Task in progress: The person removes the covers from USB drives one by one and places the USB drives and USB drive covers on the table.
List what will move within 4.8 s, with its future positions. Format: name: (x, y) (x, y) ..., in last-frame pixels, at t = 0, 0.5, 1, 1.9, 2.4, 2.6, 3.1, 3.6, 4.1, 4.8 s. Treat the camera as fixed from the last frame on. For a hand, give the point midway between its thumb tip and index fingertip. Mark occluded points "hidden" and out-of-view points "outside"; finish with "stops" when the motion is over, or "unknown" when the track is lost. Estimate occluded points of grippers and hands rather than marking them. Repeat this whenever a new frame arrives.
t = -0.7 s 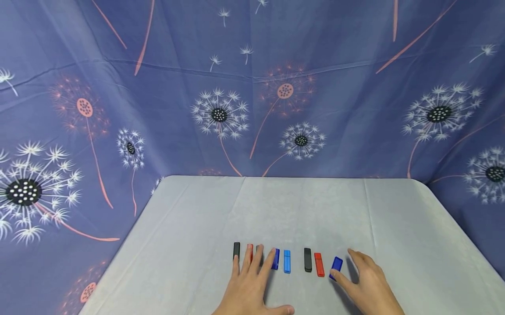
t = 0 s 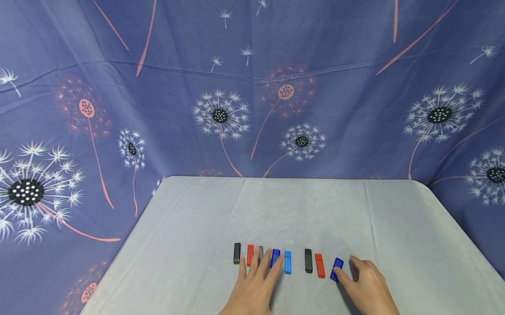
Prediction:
dark blue USB drive: (337, 267) (337, 266) (337, 266) (342, 268) (347, 270) (350, 272) (359, 271) (353, 272) (343, 271) (324, 277)
left hand: (295, 287) (295, 288) (291, 287) (298, 286) (307, 284) (310, 277) (316, 278) (333, 271) (338, 268) (325, 278)
right hand: (352, 271) (344, 274) (343, 272) (349, 279) (354, 283) (356, 283) (364, 281) (358, 277) (347, 277) (324, 279)

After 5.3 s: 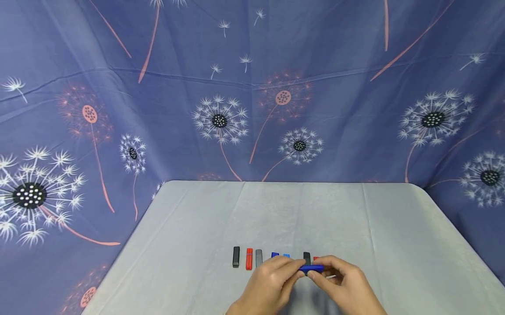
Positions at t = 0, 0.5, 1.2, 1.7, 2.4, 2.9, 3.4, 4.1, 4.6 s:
dark blue USB drive: (311, 269) (307, 265) (313, 262) (310, 267) (308, 276) (304, 279) (346, 266) (335, 248) (345, 234)
dark blue USB cap: (320, 269) (316, 261) (311, 255) (299, 261) (295, 273) (291, 276) (254, 250) (266, 247) (267, 244)
left hand: (312, 272) (312, 272) (306, 264) (310, 264) (306, 277) (304, 282) (265, 254) (277, 250) (275, 244)
right hand: (314, 270) (314, 267) (316, 265) (309, 269) (305, 280) (301, 284) (343, 271) (341, 253) (350, 236)

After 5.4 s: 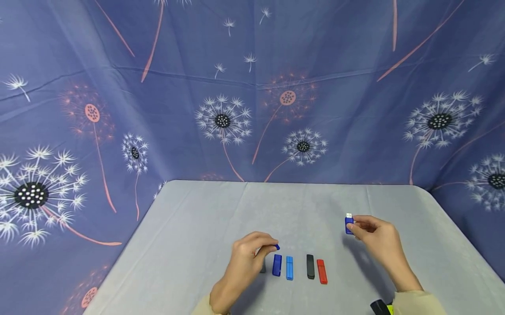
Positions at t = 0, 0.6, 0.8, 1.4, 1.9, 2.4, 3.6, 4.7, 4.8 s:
dark blue USB drive: (349, 224) (344, 231) stops
dark blue USB cap: (277, 247) (282, 248) (282, 248) (287, 248) (297, 245) (316, 233) (338, 222) (336, 225) (336, 226)
left hand: (282, 248) (288, 249) (288, 249) (293, 248) (304, 245) (324, 235) (346, 222) stops
right hand: (356, 224) (353, 232) stops

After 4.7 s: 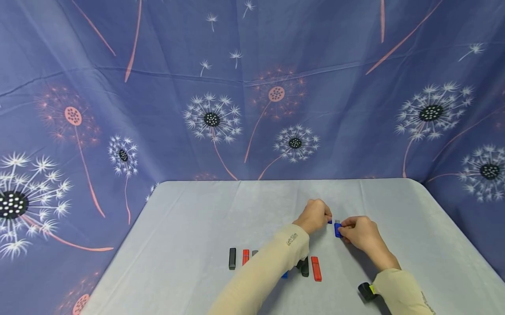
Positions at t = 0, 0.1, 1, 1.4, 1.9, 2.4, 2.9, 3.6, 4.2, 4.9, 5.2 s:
left hand: (338, 219) (338, 220) (337, 220) (336, 215) (310, 230) (280, 244) (273, 263) (270, 268) (267, 266) (262, 267) (255, 267)
right hand: (348, 232) (348, 232) (347, 231) (349, 232) (339, 246) (321, 247) (311, 266) (322, 267) (333, 259) (321, 264) (320, 266)

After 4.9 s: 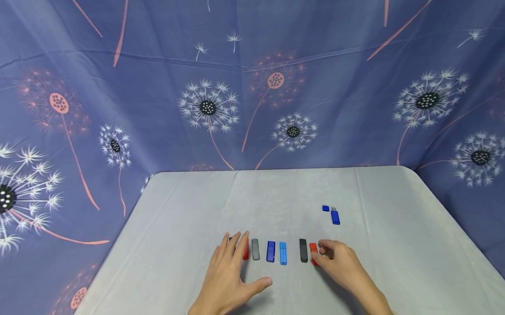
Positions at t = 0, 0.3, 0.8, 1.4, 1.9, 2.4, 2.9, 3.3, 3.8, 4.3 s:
red USB drive: (314, 255) (314, 255) (315, 253) (313, 253) (315, 253) (316, 254) (321, 255) (324, 256) stops
left hand: (263, 256) (256, 257) (246, 255) (248, 256) (258, 256) (269, 257) (282, 260) (300, 266) (307, 263) (320, 256)
right hand: (321, 252) (319, 254) (317, 258) (319, 255) (322, 259) (321, 261) (324, 263) (326, 264) (328, 261) (329, 259)

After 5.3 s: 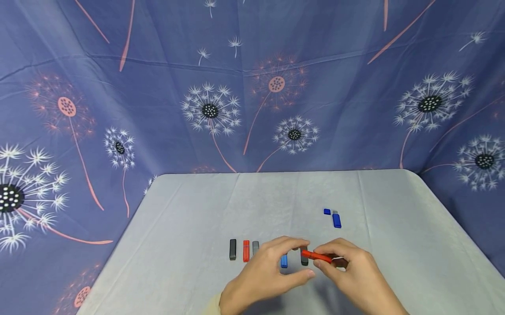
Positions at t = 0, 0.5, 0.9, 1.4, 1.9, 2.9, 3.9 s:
red USB drive: (320, 257) (311, 261) (303, 265) (299, 268) (299, 268) (307, 264) (323, 246)
red USB cap: (307, 254) (296, 258) (289, 263) (285, 266) (284, 266) hidden (251, 241)
left hand: (319, 261) (307, 263) (301, 267) (300, 274) (297, 274) unknown
right hand: (318, 261) (309, 266) (301, 272) (295, 275) (294, 275) (309, 273) (324, 252)

